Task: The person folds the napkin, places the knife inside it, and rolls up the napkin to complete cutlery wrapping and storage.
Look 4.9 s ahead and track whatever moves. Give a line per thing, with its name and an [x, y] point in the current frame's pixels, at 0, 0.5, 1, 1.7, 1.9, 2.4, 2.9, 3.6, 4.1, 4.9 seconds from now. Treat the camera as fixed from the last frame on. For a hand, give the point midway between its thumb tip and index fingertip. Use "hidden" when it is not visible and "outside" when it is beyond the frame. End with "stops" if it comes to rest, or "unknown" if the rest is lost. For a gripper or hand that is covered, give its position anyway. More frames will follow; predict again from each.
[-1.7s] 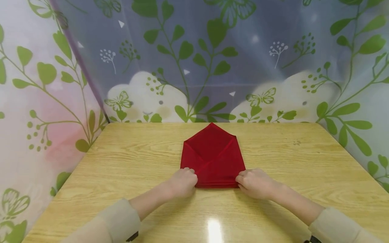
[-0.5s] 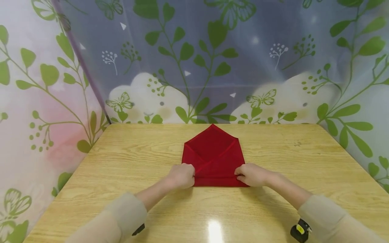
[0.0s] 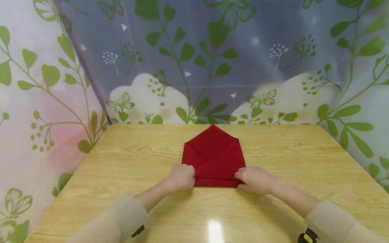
left hand: [189, 176] [190, 178] [191, 175] [195, 181] [195, 180] [195, 180] [195, 179] [193, 177] [197, 173] [194, 172]
right hand: [236, 182] [235, 179] [233, 176] [233, 174] [233, 174] [233, 173] [232, 178] [232, 176] [231, 174] [231, 173]

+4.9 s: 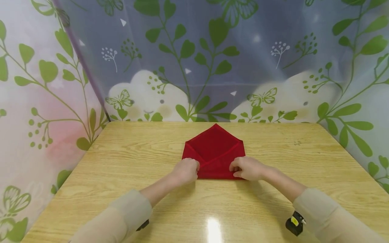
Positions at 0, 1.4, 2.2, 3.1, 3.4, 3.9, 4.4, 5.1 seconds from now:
left hand: [194, 171] [192, 173] [195, 168] [197, 162] [192, 163] [193, 168] stops
right hand: [231, 172] [230, 172] [231, 170] [229, 164] stops

